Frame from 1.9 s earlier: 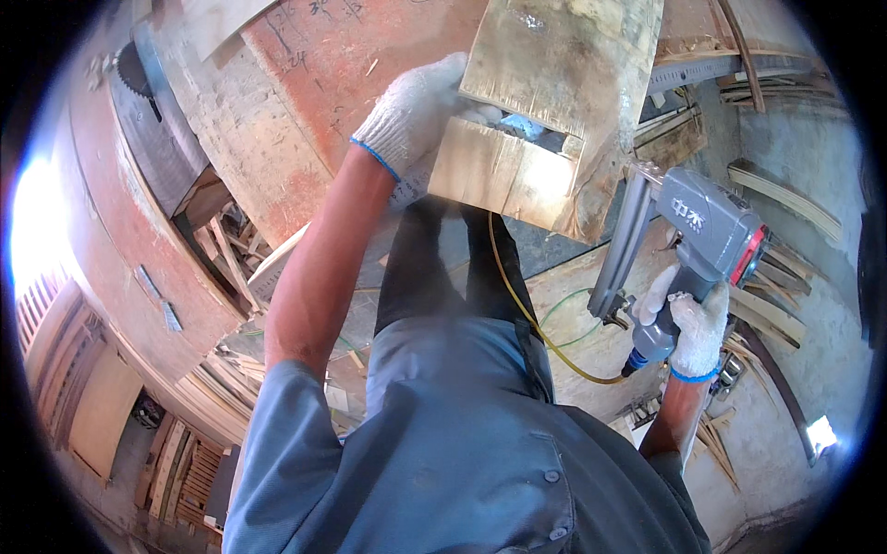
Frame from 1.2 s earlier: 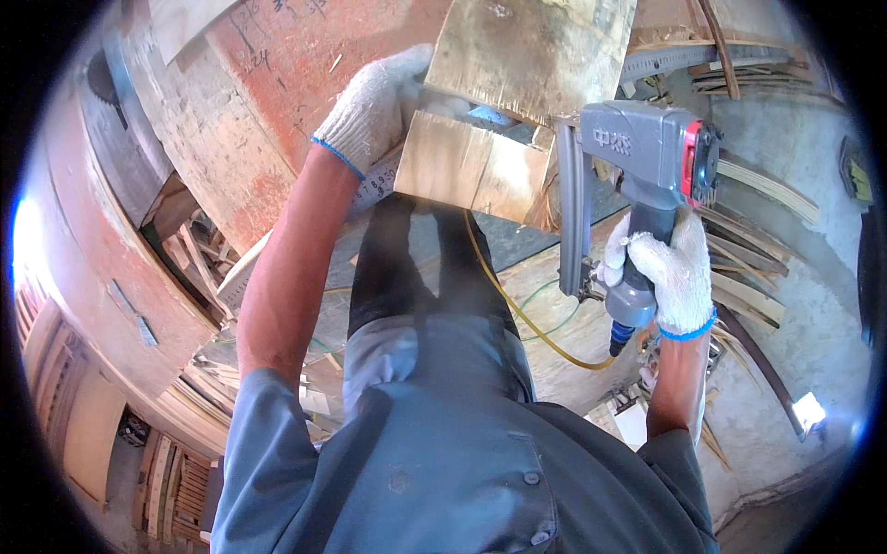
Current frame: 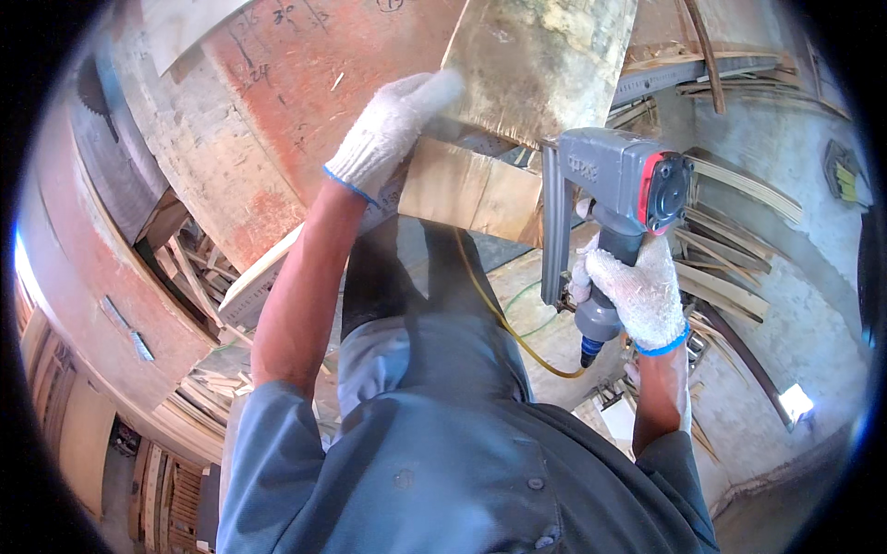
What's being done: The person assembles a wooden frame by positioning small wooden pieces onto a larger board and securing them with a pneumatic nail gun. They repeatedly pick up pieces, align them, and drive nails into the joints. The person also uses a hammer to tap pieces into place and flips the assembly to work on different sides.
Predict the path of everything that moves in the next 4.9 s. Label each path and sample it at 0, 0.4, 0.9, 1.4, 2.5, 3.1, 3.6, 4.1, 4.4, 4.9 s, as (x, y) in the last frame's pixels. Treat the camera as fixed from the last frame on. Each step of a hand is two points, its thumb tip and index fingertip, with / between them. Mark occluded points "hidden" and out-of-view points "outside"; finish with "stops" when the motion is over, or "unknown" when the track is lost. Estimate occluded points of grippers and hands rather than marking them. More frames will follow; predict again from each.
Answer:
gray pneumatic nail gun: (610, 215) (607, 218) (613, 214) (603, 214) (576, 202) (643, 242) (642, 190) (642, 193) (638, 211) (642, 218)
stained notched plywood board: (527, 97) (528, 95) (536, 88) (556, 85) (559, 54) (564, 77) outside outside stops
left hand: (447, 76)/(453, 97) (460, 86)/(457, 94) (467, 85)/(458, 102) (497, 99)/(468, 121) (426, 60)/(435, 89) (487, 117)/(463, 120) (484, 33)/(464, 41) (160, 0)/(150, 5) unknown
right hand: (589, 259)/(583, 220) (586, 263)/(584, 228) (594, 252)/(587, 220) (579, 255)/(577, 224) (550, 250)/(548, 214) (614, 274)/(612, 247) (629, 220)/(624, 189) (628, 216)/(626, 189) (620, 229)/(624, 203) (625, 234)/(632, 208)

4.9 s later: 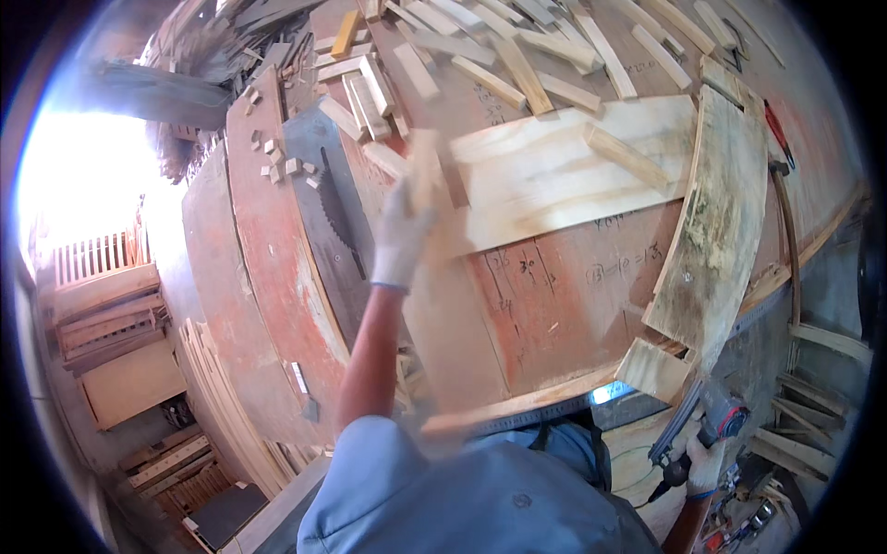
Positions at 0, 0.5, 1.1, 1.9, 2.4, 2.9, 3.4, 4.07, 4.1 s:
short pale wooden strip: (425, 173) (504, 189) (560, 285) (591, 301) (615, 330) (639, 337) (647, 339) (657, 349) (658, 349)
left hand: (426, 200)/(413, 182) (503, 186)/(493, 170) (542, 238)/(543, 202) (546, 293)/(549, 290) (585, 304)/(592, 309) (603, 311)/(606, 317) (606, 319)/(615, 327) (624, 343)/(628, 338) (624, 340)/(629, 338)
right hand: (692, 438)/(703, 419) (690, 428)/(698, 411) (688, 432)/(693, 414) (691, 433)/(695, 412) (688, 434)/(693, 412) (695, 440)/(699, 417) (688, 448)/(694, 421) (679, 458)/(683, 449) (678, 459)/(682, 451)

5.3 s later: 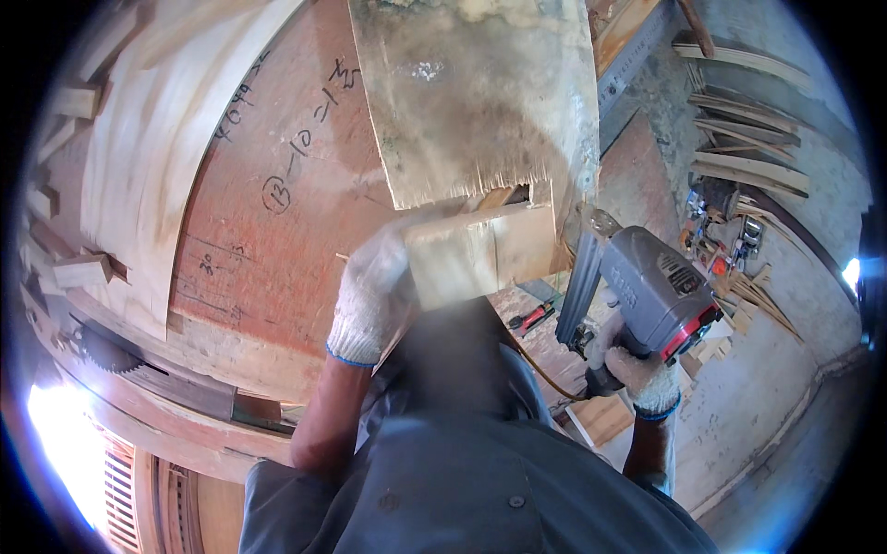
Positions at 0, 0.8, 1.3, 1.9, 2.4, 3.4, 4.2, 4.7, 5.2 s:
gray pneumatic nail gun: (642, 298) (647, 299) (652, 292) (621, 268) (645, 293) (631, 282) (623, 299) (582, 308) (622, 316)
short pale wooden strip: (468, 219) (469, 222) (465, 222) (464, 222) (467, 219) (469, 221) (470, 212) (473, 210) (522, 200)
left hand: (398, 240)/(438, 218) (400, 245)/(430, 223) (436, 250)/(436, 229) (437, 251)/(439, 221) (440, 248)/(441, 218) (442, 249)/(442, 219) (441, 245)/(436, 236) (443, 245)/(441, 238) (497, 255)/(468, 258)
right hand: (602, 349)/(607, 327) (613, 356)/(612, 347) (615, 355)/(615, 330) (600, 341)/(601, 322) (609, 366)/(618, 329) (598, 361)/(600, 316) (581, 364)/(591, 327) (549, 374)/(554, 356) (577, 379)/(590, 340)

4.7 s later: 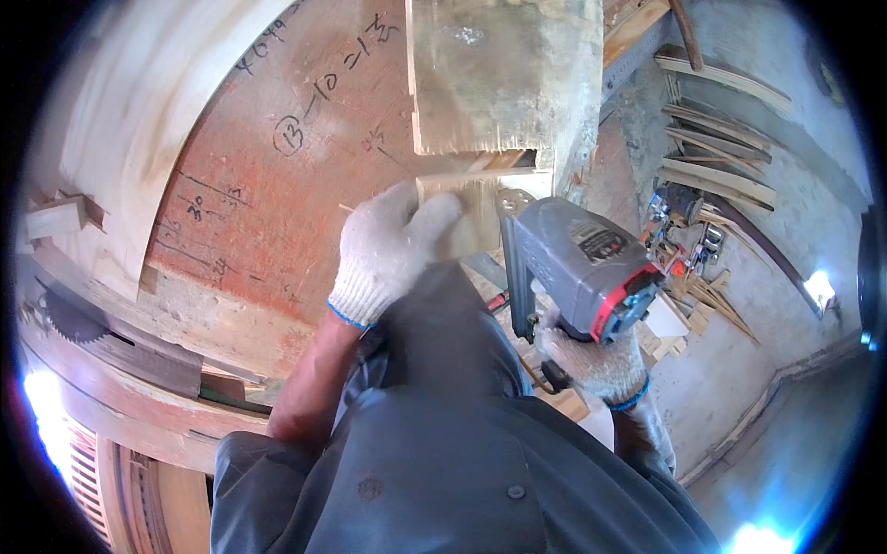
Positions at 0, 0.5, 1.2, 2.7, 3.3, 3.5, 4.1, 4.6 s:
gray pneumatic nail gun: (575, 273) (611, 282) (566, 272) (618, 237) (615, 232) (616, 232) (612, 236) (612, 238)
short pale wooden strip: (475, 176) (522, 171) (522, 171) hidden hidden hidden hidden hidden
short pale wooden strip: (55, 217) (55, 217) (55, 217) (70, 208) (223, 168) (146, 167) (127, 180) (127, 180)
left hand: (451, 202)/(441, 200) (500, 217)/(466, 222) (425, 192)/(422, 211) (43, 229)/(45, 194) (189, 218)/(147, 173) (122, 205)/(83, 169) unknown
right hand: (543, 335)/(548, 318) (570, 341)/(580, 305) (543, 319)/(548, 297) (598, 261)/(602, 231) (596, 253)/(597, 229) (595, 258)/(596, 230) (587, 259)/(589, 236) (591, 261)/(598, 234)

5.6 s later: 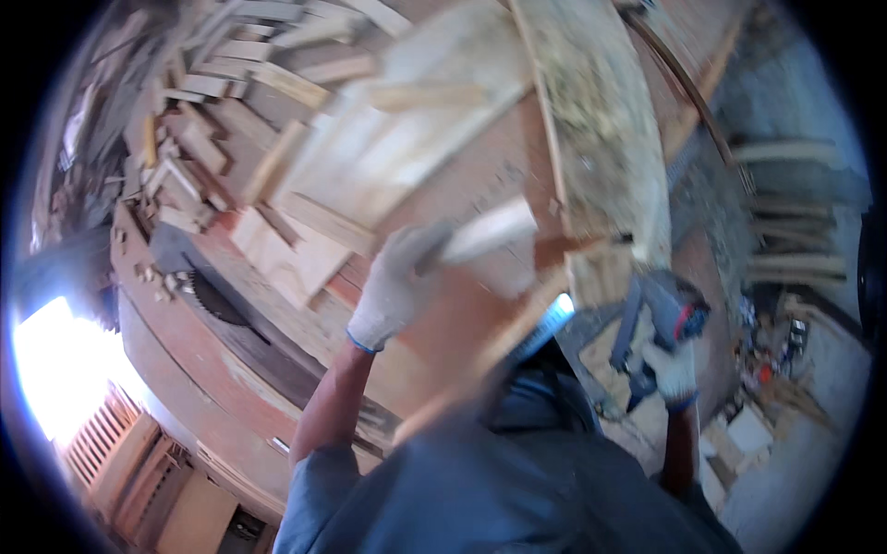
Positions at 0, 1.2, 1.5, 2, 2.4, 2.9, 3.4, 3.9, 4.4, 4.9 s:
gray pneumatic nail gun: (661, 319) (684, 314) (687, 314) (689, 315) (687, 319) (687, 320) (688, 321) (694, 335) (643, 316) (645, 323)
short pale wooden strip: (478, 234) (523, 298) (570, 300) (569, 293) (591, 297) (589, 293) hidden hidden hidden (558, 274)
left hand: (424, 263)/(435, 220) (477, 322)/(485, 287) (533, 309)/(540, 276) (534, 306)/(525, 272) (555, 304)/(544, 268) (555, 298)/(541, 262) (560, 297)/(548, 268) (556, 298)/(543, 269) (565, 297)/(548, 267) (504, 304)/(496, 275)
right hand: (642, 346)/(647, 324) (676, 332)/(670, 315) (680, 331)/(669, 314) (681, 336)/(673, 315) (682, 338)/(674, 316) (679, 340)/(674, 318) (678, 340)/(672, 320) (676, 366)/(676, 333) (633, 362)/(632, 345) (636, 363)/(629, 342)

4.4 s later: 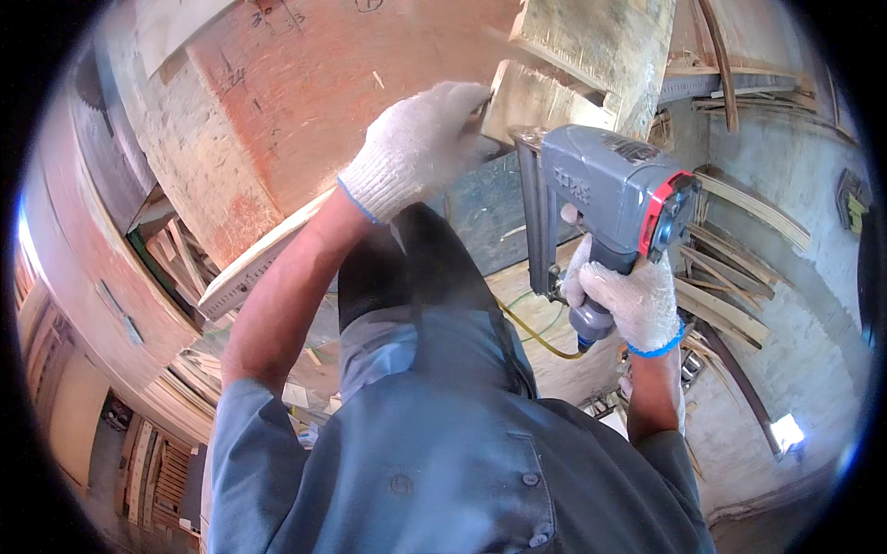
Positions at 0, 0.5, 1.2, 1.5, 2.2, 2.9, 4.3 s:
gray pneumatic nail gun: (607, 205) (601, 223) (649, 263) (649, 274) (603, 259) (607, 253) (603, 250)
stained notched plywood board: (589, 58) (589, 58) (583, 76) (553, 89) (568, 92) (567, 91) (547, 75)
left hand: (492, 143)/(481, 99) (399, 120)/(403, 83) (493, 114)/(491, 73) (465, 90)/(463, 52) (507, 141)/(556, 106) (504, 141)/(549, 109) (469, 65)/(461, 84)
right hand: (574, 271)/(576, 246) (573, 278)/(570, 244) (617, 296)/(622, 258) (621, 310)/(624, 266) (570, 297)/(574, 278) (568, 293)/(579, 267) (593, 282)/(587, 243)

